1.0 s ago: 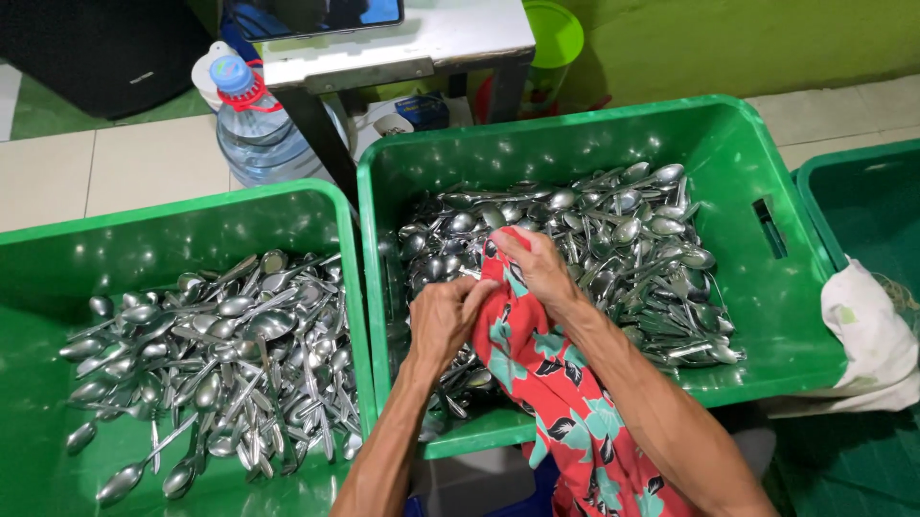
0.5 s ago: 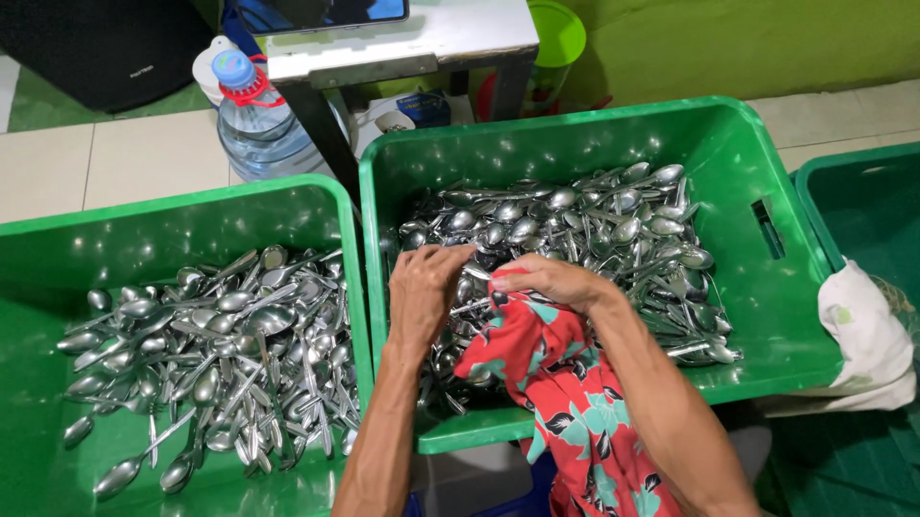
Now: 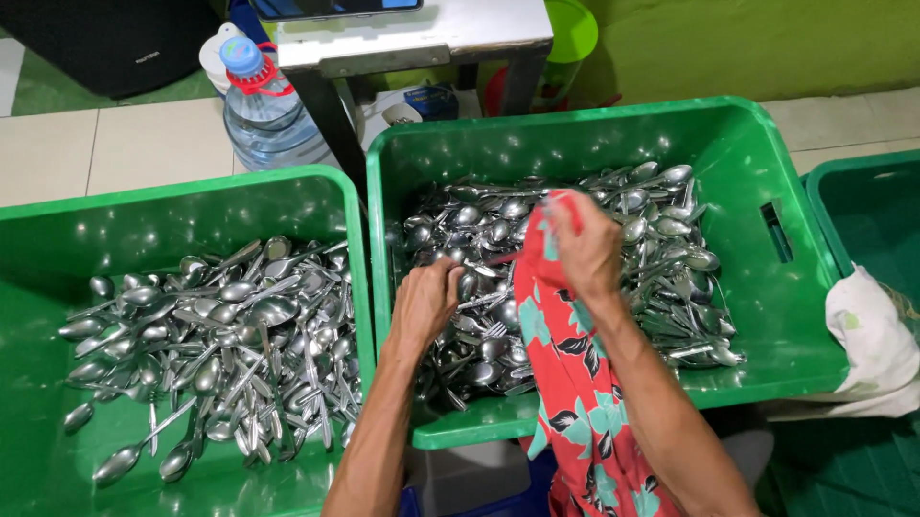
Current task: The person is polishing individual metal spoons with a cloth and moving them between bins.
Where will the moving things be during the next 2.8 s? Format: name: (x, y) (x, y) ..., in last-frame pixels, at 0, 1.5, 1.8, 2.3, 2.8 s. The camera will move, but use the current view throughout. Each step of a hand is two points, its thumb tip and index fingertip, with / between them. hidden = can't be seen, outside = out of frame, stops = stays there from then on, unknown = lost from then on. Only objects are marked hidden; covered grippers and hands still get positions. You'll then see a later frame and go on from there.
red floral cloth: (578, 381) (577, 415) (576, 396) (563, 393) (565, 404)
metal spoon: hidden (469, 264) (482, 269) (487, 246) (497, 308)
left hand: (462, 275)/(461, 278) (467, 272)/(480, 292) (460, 269)/(471, 260) (480, 280)/(480, 241) (472, 249)/(488, 234)
right hand: (551, 205)/(546, 207) (477, 262)/(475, 261) (511, 230)/(515, 226) (505, 232)/(497, 229) (473, 265)/(463, 255)

